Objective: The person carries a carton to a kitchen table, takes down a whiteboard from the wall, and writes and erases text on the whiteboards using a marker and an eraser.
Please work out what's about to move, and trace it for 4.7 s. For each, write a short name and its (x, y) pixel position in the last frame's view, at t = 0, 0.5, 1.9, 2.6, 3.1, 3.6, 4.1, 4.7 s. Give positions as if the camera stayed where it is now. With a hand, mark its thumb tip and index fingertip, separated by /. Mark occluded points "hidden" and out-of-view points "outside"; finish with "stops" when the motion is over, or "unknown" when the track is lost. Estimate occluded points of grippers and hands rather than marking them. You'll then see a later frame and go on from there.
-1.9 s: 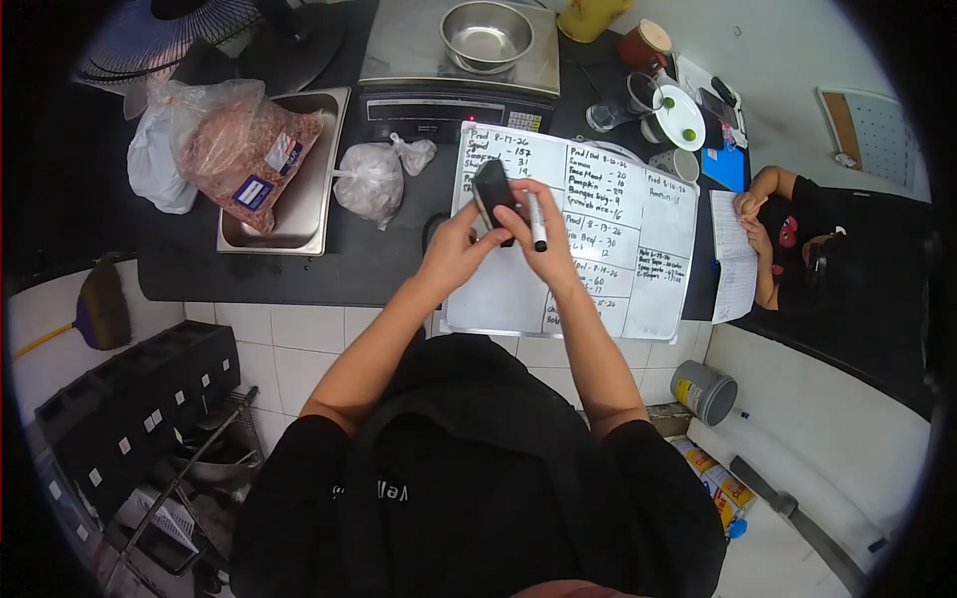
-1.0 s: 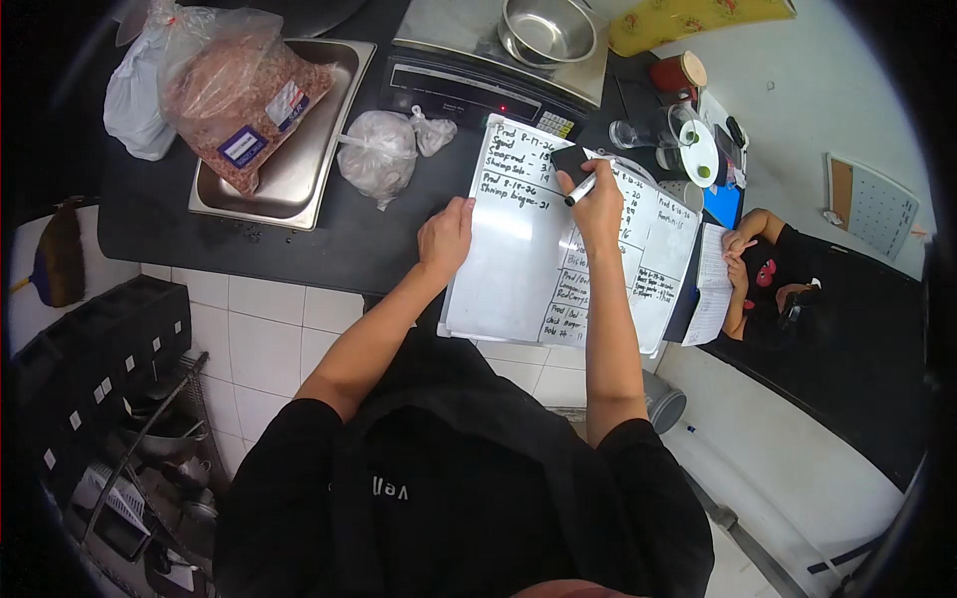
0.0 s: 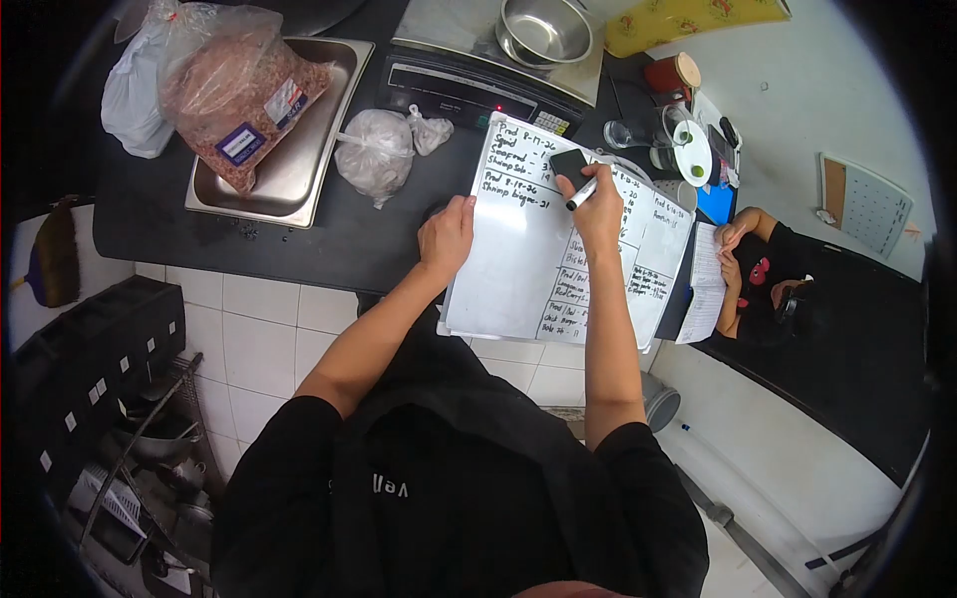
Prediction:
whiteboard with handwritten lists: (565, 238) (567, 238) (575, 239) (583, 256) (583, 238) (584, 234) (586, 236) (590, 239)
black whiteboard eraser: (571, 170) (570, 165) (531, 206) (446, 225) (398, 238) stops
white marker with black cap: (585, 191) (582, 186) (566, 239) (524, 238) (599, 186) (596, 201) (601, 202) (598, 195)
left hand: (471, 202)/(463, 212) (473, 202)/(464, 214) (456, 189)/(459, 198) (408, 175)/(416, 182) (471, 176)/(477, 183) (477, 181)/(475, 195) stops
right hand: (561, 181)/(587, 175) (561, 176)/(586, 170) (527, 229)/(555, 211) (499, 213)/(504, 187) (583, 159)/(586, 175) (584, 173)/(583, 191) stops

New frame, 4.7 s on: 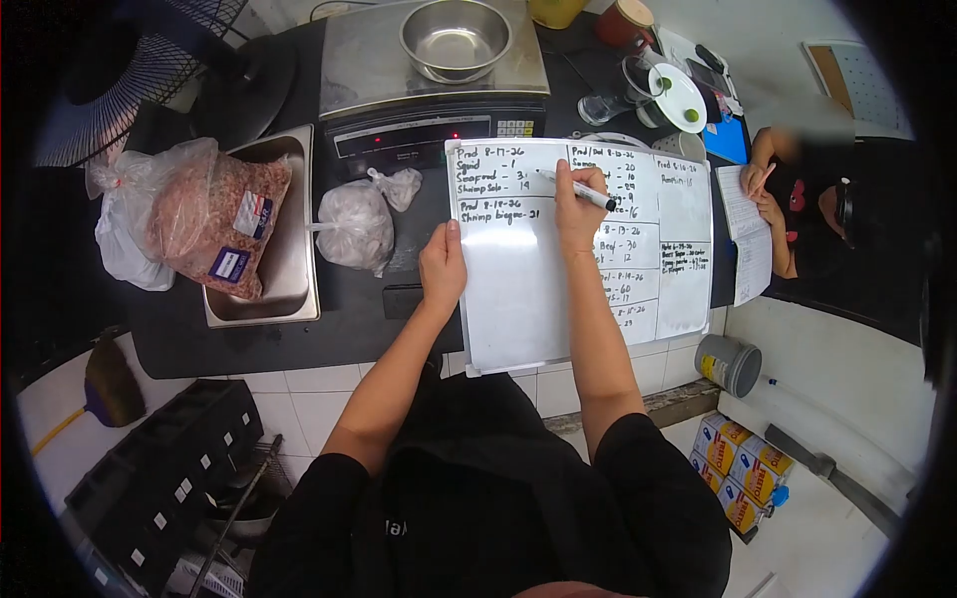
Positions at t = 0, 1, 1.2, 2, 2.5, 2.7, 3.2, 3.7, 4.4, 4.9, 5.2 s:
whiteboard with handwritten lists: (580, 250) (598, 264) (594, 259) (588, 247) stops
white marker with black cap: (583, 190) (609, 195) (581, 166) (569, 175) stops
left hand: (452, 223)/(459, 238) (446, 214)/(454, 219) (449, 213)/(456, 225) stops
right hand: (559, 164)/(568, 183) (583, 175)/(591, 183) (551, 149)/(562, 162) (542, 156)/(551, 171) stops

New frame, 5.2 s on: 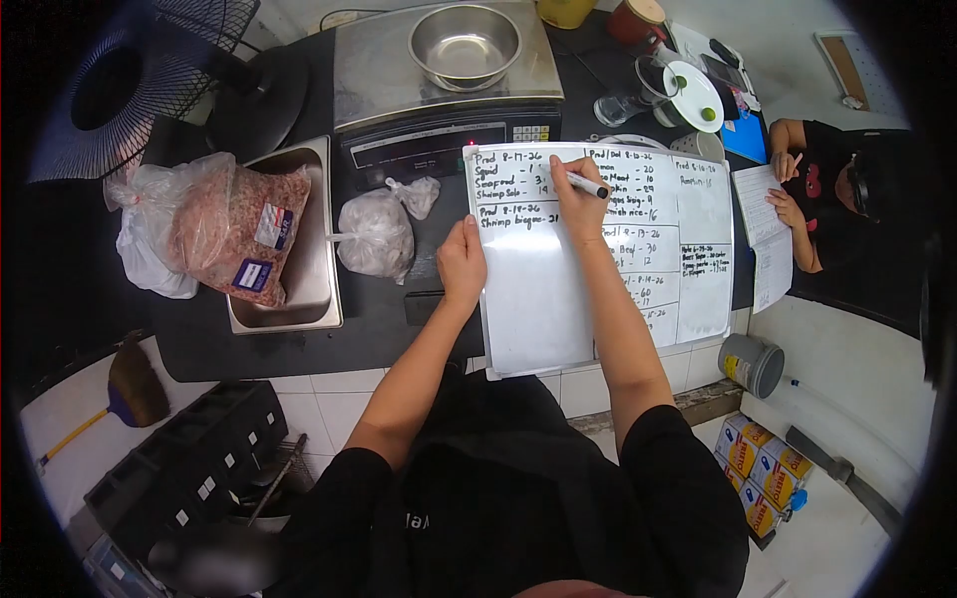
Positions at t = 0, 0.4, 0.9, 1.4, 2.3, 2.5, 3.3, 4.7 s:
whiteboard with handwritten lists: (601, 254) (600, 255) (601, 254) (600, 254) (599, 254) (600, 253) (601, 260) (630, 242)
white marker with black cap: (579, 181) (581, 183) (577, 181) (577, 181) (586, 180) (596, 180) (640, 231) (761, 274)
left hand: (469, 219)/(477, 235) (469, 219)/(476, 235) (469, 220)/(476, 237) (469, 219)/(477, 237) (469, 220)/(476, 239) (470, 219)/(476, 237) (440, 241)/(451, 238) (505, 199)/(514, 208)
right hand: (551, 163)/(561, 177) (554, 163)/(563, 178) (550, 164)/(558, 176) (550, 165)/(559, 177) (555, 164)/(565, 178) (569, 159)/(577, 174) (623, 203)/(627, 209) (763, 261)/(751, 260)

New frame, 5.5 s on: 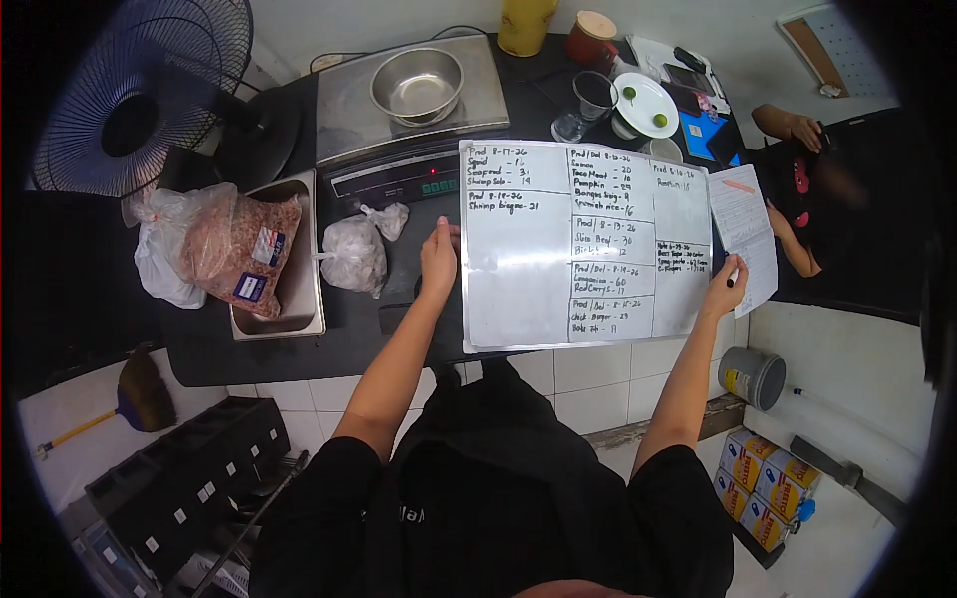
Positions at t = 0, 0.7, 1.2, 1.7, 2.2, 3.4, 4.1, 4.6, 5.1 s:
black whiteboard eraser: (398, 317) (398, 317) (398, 317) (406, 313) (404, 319) (418, 270) hidden hidden hidden
white marker with black cap: (734, 274) (709, 227) (614, 186) (657, 209) (565, 233) (504, 228) (305, 385) (202, 541) (168, 529)
left hand: (442, 219)/(458, 232) (383, 289)/(384, 283) (418, 264)/(420, 256) (412, 313)/(405, 290) (407, 343)/(396, 305) (403, 260)/(400, 260) (311, 428)/(296, 405) (230, 544)/(211, 531) (193, 543)/(175, 533)
right hand: (732, 255)/(734, 257) (700, 214)/(707, 203) (608, 172)/(604, 159) (636, 178)/(635, 176) (561, 230)/(550, 221) (478, 228)/(473, 247) (279, 380)/(302, 384) (189, 541)/(201, 537) (161, 534)/(168, 529)

